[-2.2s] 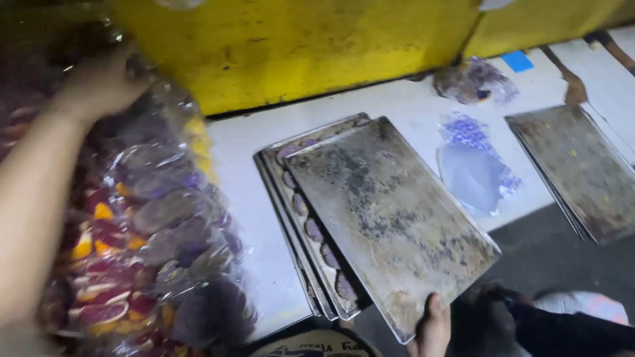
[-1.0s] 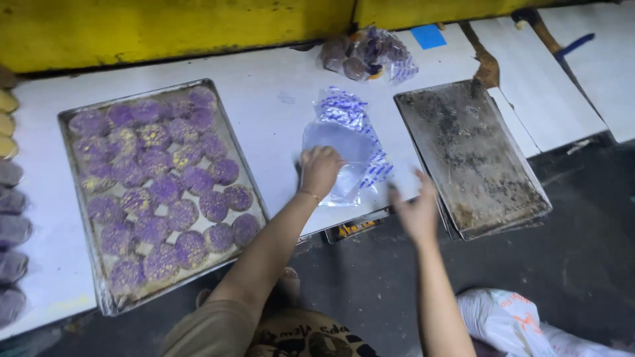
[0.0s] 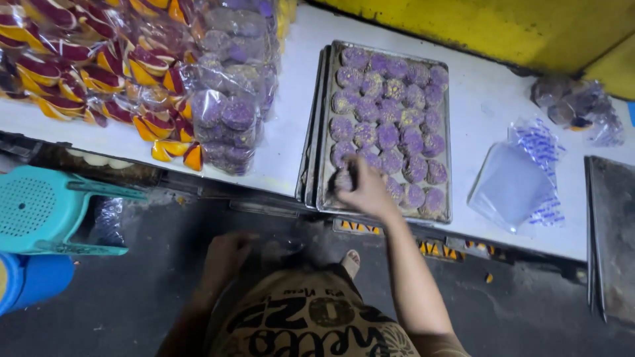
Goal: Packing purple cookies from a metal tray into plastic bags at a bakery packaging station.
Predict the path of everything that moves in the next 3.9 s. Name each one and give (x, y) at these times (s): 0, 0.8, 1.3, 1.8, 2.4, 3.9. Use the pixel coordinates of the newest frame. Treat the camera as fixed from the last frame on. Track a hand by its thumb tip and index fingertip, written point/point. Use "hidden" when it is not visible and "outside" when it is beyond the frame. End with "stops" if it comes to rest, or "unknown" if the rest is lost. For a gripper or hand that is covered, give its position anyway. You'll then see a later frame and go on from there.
clear plastic bag: (288, 248) (317, 251) (357, 263) (346, 262) (327, 209) (322, 170)
stack of purple cookies: hidden (432, 178) (421, 189) (346, 193) (321, 198) (316, 164)
left hand: (252, 246)/(256, 239) (290, 236)/(302, 238) (330, 255)/(336, 254) (316, 257)/(328, 254) (310, 200)/(327, 182) (315, 175)/(317, 139)
right hand: (336, 198)/(344, 164) (438, 201)/(427, 179) (421, 206)/(425, 181) (351, 210)/(350, 186) (335, 214)/(320, 196) (332, 178)/(322, 163)

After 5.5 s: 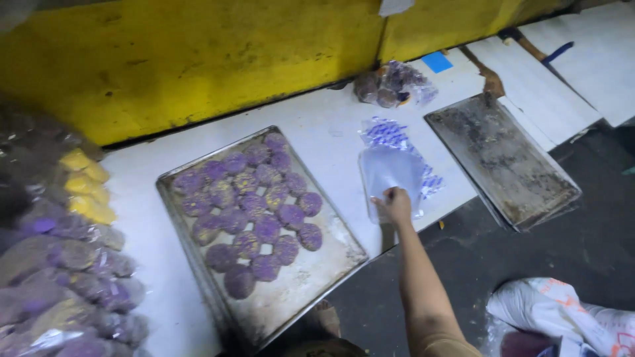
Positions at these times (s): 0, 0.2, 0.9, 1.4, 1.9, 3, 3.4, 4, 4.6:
clear plastic bag: (389, 183) (388, 186) (374, 281) outside outside outside outside (242, 309) (248, 332)
stack of purple cookies: hidden hidden hidden hidden (280, 257) (279, 243) (269, 271) (252, 289) (251, 334)
right hand: (374, 200)/(383, 196) (379, 192)/(381, 196) (371, 273)/(375, 271) (242, 317)/(239, 275) (279, 293)/(273, 281) (289, 254)/(277, 250) (278, 285)/(265, 260) (291, 284)/(282, 272) (245, 261)/(211, 270)

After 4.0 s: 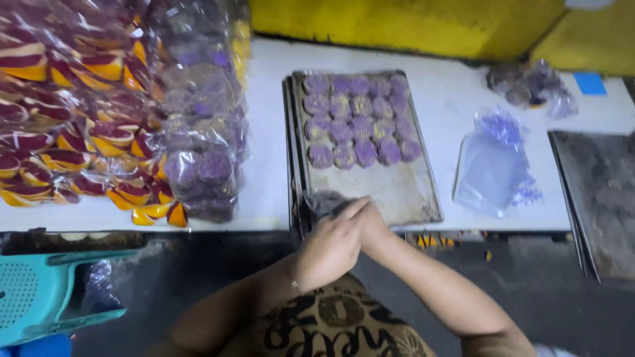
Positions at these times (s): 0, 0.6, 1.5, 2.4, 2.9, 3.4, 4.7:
clear plastic bag: (325, 208) (348, 211) (314, 173) hidden hidden hidden hidden
clear plastic bag: hidden hidden hidden (491, 169) (470, 185) (487, 215) (347, 216)
stack of purple cookies: (325, 205) (348, 215) (312, 174) hidden hidden hidden hidden
stack of purple cookies: hidden hidden hidden (407, 154) (407, 154) (407, 154) (385, 158)
left hand: (355, 233)/(370, 203) (334, 226)/(349, 186) (299, 161)/(310, 154) unknown
right hand: (360, 217)/(357, 204) (340, 174)/(310, 168) (337, 171)/(327, 164) (464, 188)/(466, 190) (468, 179)/(467, 182) (481, 194)/(473, 190) (382, 169)/(389, 146)

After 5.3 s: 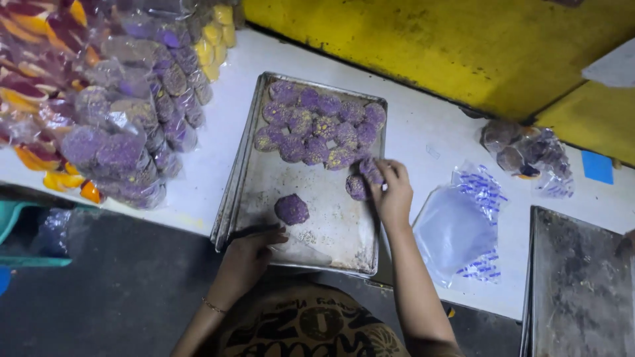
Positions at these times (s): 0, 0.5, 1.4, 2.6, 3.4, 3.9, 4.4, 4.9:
clear plastic bag: (303, 256) (291, 248) (249, 235) (282, 224) (236, 191) outside hidden hidden
clear plastic bag: hidden hidden hidden hidden hidden hidden (441, 227) (440, 248)
stack of purple cookies: (365, 178) (380, 155) (267, 208) (282, 224) (236, 191) hidden hidden hidden
left hand: (264, 253)/(286, 237) (251, 249)/(274, 233) (239, 221)/(258, 215) (261, 235)/(274, 196) (217, 173)/(234, 173) outside (253, 1)/outside (445, 220)/(460, 211)
right hand: (372, 182)/(376, 162) (374, 169)/(386, 151) (264, 227)/(266, 190) (287, 152)/(262, 127) (253, 195)/(249, 173) (306, 220)/(305, 204) (419, 223)/(434, 227) (459, 223)/(471, 213)

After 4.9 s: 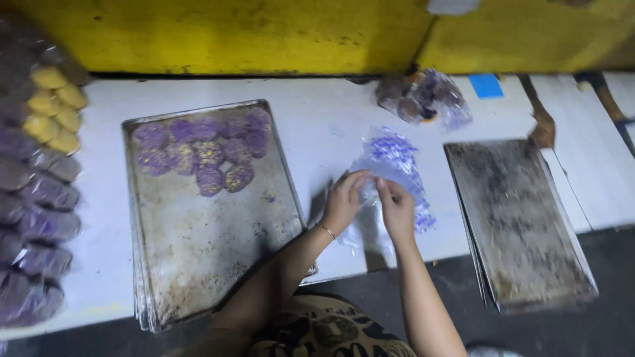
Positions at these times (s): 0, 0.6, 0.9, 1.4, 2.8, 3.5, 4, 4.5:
clear plastic bag: (367, 218) (206, 267) (188, 295) (177, 285) (221, 272) (195, 272) (223, 267) (244, 267)
stack of purple cookies: hidden hidden hidden (244, 133) (257, 132) (238, 124) (234, 137) (207, 139)
left hand: (362, 189)/(371, 175) (165, 248)/(170, 251) (131, 270)/(143, 260) (141, 261)/(164, 254) (170, 283)/(186, 265) (139, 277)/(159, 267) (171, 284)/(186, 263) (196, 301)/(209, 279)
right hand: (374, 188)/(381, 174) (214, 226)/(211, 226) (204, 183)/(211, 158) (216, 193)/(234, 174) (254, 160)/(247, 126) (241, 134)/(249, 135) (223, 155)/(230, 129) (203, 156)/(202, 122)

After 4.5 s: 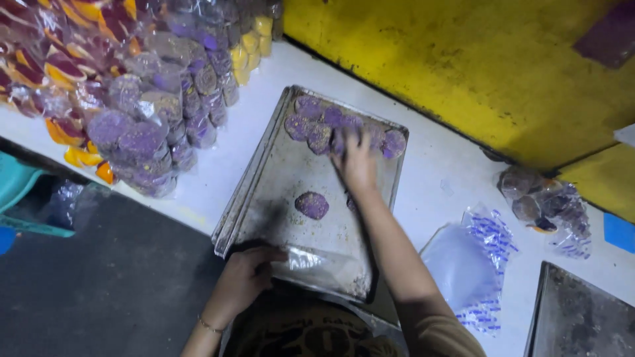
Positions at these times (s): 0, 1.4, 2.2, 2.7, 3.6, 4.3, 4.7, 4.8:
clear plastic bag: (317, 266) (292, 239) (318, 220) (316, 223) (291, 198) (236, 154) outside outside
stack of purple cookies: (345, 141) (314, 191) (318, 225) (314, 228) hidden (229, 152) outside outside
left hand: (265, 268)/(285, 257) (268, 227)/(283, 218) (291, 231)/(312, 197) (289, 227)/(310, 193) (275, 195)/(303, 168) (227, 160)/(242, 139) outside outside
right hand: (331, 150)/(350, 124) (305, 216)/(322, 182) (356, 143)/(371, 119) (366, 164)/(366, 138) (298, 199)/(292, 197) (253, 162)/(255, 156) (284, 214)/(277, 205) (289, 243)/(286, 234)

